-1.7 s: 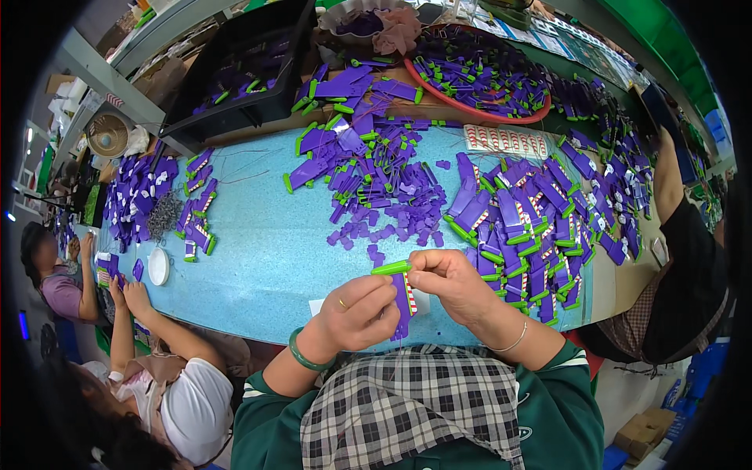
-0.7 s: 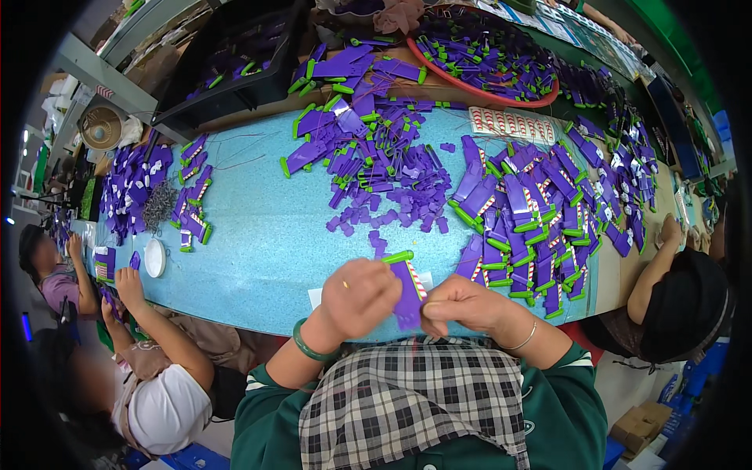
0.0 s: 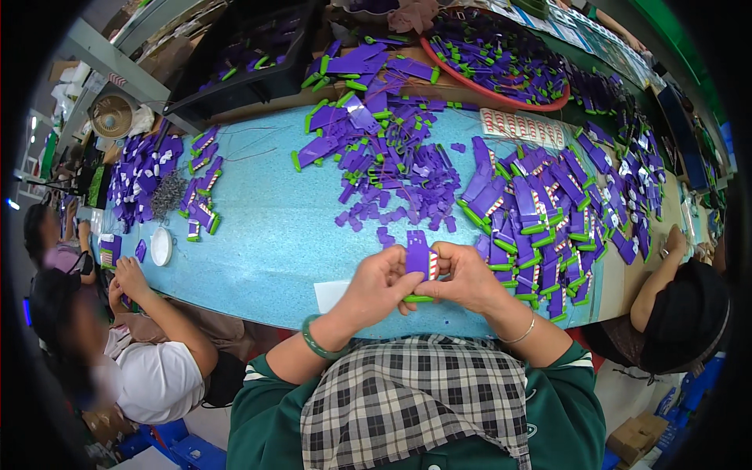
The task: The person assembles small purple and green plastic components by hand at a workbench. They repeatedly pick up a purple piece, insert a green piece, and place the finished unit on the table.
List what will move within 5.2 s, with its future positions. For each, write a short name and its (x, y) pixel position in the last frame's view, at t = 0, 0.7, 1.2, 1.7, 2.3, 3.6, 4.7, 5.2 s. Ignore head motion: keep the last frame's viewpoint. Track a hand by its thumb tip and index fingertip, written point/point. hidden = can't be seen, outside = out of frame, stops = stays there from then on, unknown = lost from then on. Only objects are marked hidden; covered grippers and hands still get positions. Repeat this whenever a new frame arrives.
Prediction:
purple wing with green tip: (418, 264) (424, 241) (418, 257) (426, 268) (420, 274) (274, 242) (356, 248) (402, 274)
small purple and green insert: hidden (367, 226) (388, 251) (398, 266) (397, 263) hidden hidden hidden
left hand: (418, 271)/(418, 267) (364, 226)/(365, 215) (390, 262)/(391, 246) (396, 274)/(397, 259) (403, 272)/(403, 258) (274, 228)/(286, 229) (359, 244)/(366, 241) (413, 278)/(408, 276)
right hand: (418, 285)/(419, 268) (433, 260)/(428, 222) (430, 271)/(425, 244) (444, 283)/(425, 253) (432, 291)/(415, 259) (475, 197)/(477, 193) (398, 252)/(403, 245) (408, 267)/(416, 260)

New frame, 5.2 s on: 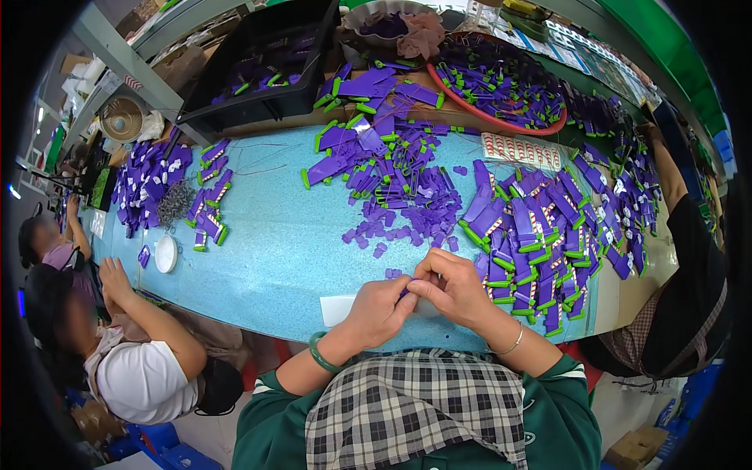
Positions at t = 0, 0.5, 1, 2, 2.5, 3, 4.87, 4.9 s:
purple wing with green tip: (405, 290) (503, 264) (483, 294) (483, 294) (515, 299) hidden hidden hidden
purple wing with green tip: (324, 169) (324, 169) (301, 167) (367, 232) (368, 244) (367, 250) (375, 286) (376, 286)
empty white sticker backing strip: (378, 309) (378, 309) (380, 325) hidden hidden hidden hidden hidden
strip of red and white striped stickers: (522, 150) (522, 150) (522, 150) (522, 150) (522, 150) (521, 152) (457, 271) (457, 273)
left hand: (416, 294)/(411, 292) (378, 229)/(378, 205) (301, 183)/(302, 178) (374, 241)/(379, 236) (376, 251)/(381, 248) (374, 257)/(380, 256) (398, 287)/(395, 283) (397, 287)/(394, 283)
right hand: (412, 283)/(420, 277) (505, 235)/(509, 227) (424, 322)/(413, 304) (509, 353)/(511, 348) (529, 297)/(533, 301) (509, 164)/(505, 155) (408, 286)/(415, 279) (408, 286)/(417, 280)

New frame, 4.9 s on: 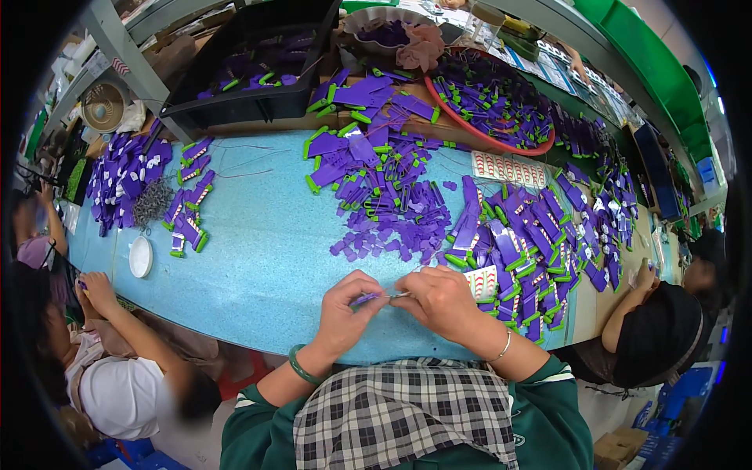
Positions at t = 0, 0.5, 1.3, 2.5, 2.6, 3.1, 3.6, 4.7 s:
purple wing with green tip: (365, 300) (336, 299) (355, 301) (363, 294) (368, 293) (379, 283) (381, 282) (402, 315)
strip of red and white striped stickers: (447, 287) (414, 311) (425, 318) (419, 330) stops
red and white striped sticker: hidden hidden hidden (386, 291) (388, 293) (398, 288) (399, 290) (390, 322)
left hand: (386, 300)/(383, 297) (355, 305)/(353, 304) (374, 306)/(379, 309) (384, 299)/(384, 296) (384, 298)/(386, 290) (382, 296)/(391, 267) (385, 306)/(391, 269) (404, 301)/(416, 334)
right hand: (397, 300)/(407, 294) (485, 319)/(494, 312) (382, 313)/(388, 305) (405, 296)/(409, 280) (400, 301)/(402, 289) (396, 297)/(401, 292) (395, 298)/(402, 294) (395, 306)/(386, 303)

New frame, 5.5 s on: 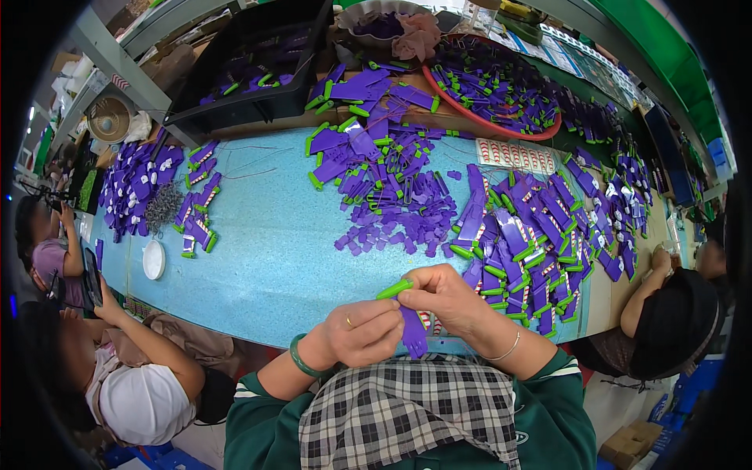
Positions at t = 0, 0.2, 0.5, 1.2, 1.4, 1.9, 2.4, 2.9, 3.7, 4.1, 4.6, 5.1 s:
purple wing with green tip: (409, 321) (408, 320) (407, 288) (425, 275) (399, 282) (411, 284) (389, 308) (379, 312) (380, 281) (398, 298) (373, 280) (438, 255)
small purple and green insert: hidden hidden hidden hidden (388, 295) (387, 278) (405, 303) hidden hidden hidden hidden hidden
red and white striped sticker: (408, 303) (412, 300) (420, 290) (438, 267) (412, 271) hidden hidden hidden hidden hidden hidden hidden
left hand: (391, 323)/(394, 328) (393, 321)/(394, 323) (400, 292)/(399, 289) (375, 255)/(371, 247) (395, 299)/(392, 284) (386, 287)/(385, 276) (401, 313)/(402, 303) (391, 317)/(383, 311) (389, 288)/(393, 279) (405, 302)/(400, 301) (377, 264)/(390, 273) (384, 208)/(384, 194)
right hand: (397, 293)/(405, 307) (402, 314)/(405, 336) (436, 292)/(433, 289) (433, 290)/(424, 273) (412, 295)/(399, 282) (430, 291)/(422, 275) (413, 314)/(408, 302) (404, 307)/(409, 296) (406, 279)/(404, 273) (405, 291)/(411, 284) (438, 259)/(403, 250) (461, 251)/(459, 224)

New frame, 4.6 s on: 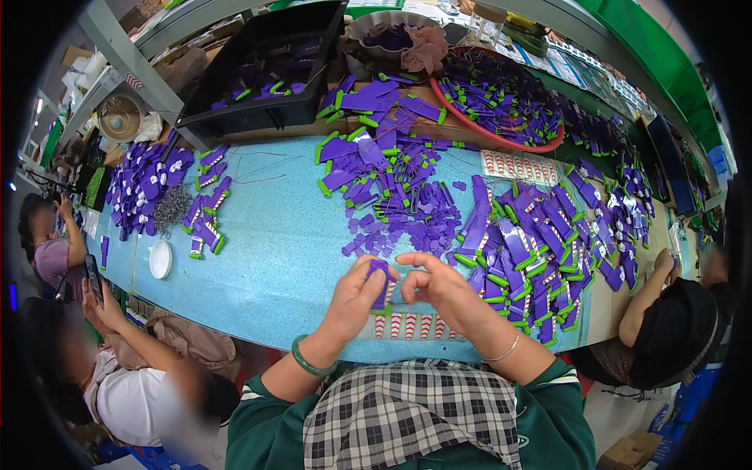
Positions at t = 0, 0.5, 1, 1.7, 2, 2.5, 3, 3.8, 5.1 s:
purple wing with green tip: (380, 286) (443, 261) stops
purple wing with green tip: (338, 180) (338, 180) (335, 187) (356, 296) (362, 300) (376, 279) (384, 284) (393, 298) (402, 304)
red and white striped sticker: hidden hidden hidden hidden (393, 309) (403, 284) (402, 291) (412, 299) (410, 310)
left hand: (383, 271)/(395, 279) (390, 216)/(391, 203) (337, 199)/(333, 187) (364, 303)/(372, 295) (378, 310)/(380, 306) (383, 291)/(389, 274) (387, 298)/(395, 268) (404, 313)/(408, 295) (400, 300)/(415, 313)
right hand: (442, 266)/(409, 257) (465, 259)/(463, 233) (426, 316)/(427, 299) (390, 316)/(389, 311) (400, 303)/(400, 295) (399, 297)/(405, 292) (398, 300)/(405, 295) (402, 301)/(415, 292) (396, 321)/(396, 286)

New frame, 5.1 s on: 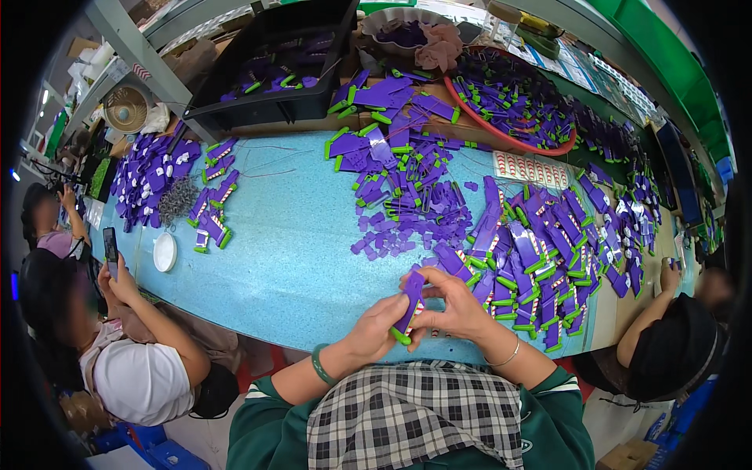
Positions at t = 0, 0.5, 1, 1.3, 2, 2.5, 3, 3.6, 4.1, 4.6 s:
purple wing with green tip: (410, 304) (417, 315) (414, 318) (419, 328) (458, 260) (459, 262) (410, 310) (382, 305) (341, 259) (414, 302)
small purple and green insert: hidden hidden hidden hidden hidden (424, 236) (433, 309) hidden hidden hidden
red and white striped sticker: (418, 310) (423, 326) (442, 302) (453, 288) (472, 259) (472, 262) (419, 307) (385, 287) (353, 266) hidden
left hand: (408, 300)/(423, 314) (415, 306)/(415, 311) (403, 323)/(406, 331) (402, 327)/(407, 332) (403, 222)/(407, 213) (418, 248)/(421, 236) (419, 317)/(421, 309) (386, 312)/(374, 308) (342, 260)/(350, 252) (423, 307)/(421, 302)
right hand: (404, 321)/(404, 286) (430, 290)/(409, 277) (412, 293)/(423, 306) (409, 312)/(417, 333) (459, 275)/(455, 260) (459, 280)/(462, 247) (436, 320)/(421, 290) (424, 291)/(435, 287) (421, 285)/(418, 274) (431, 297)/(433, 286)

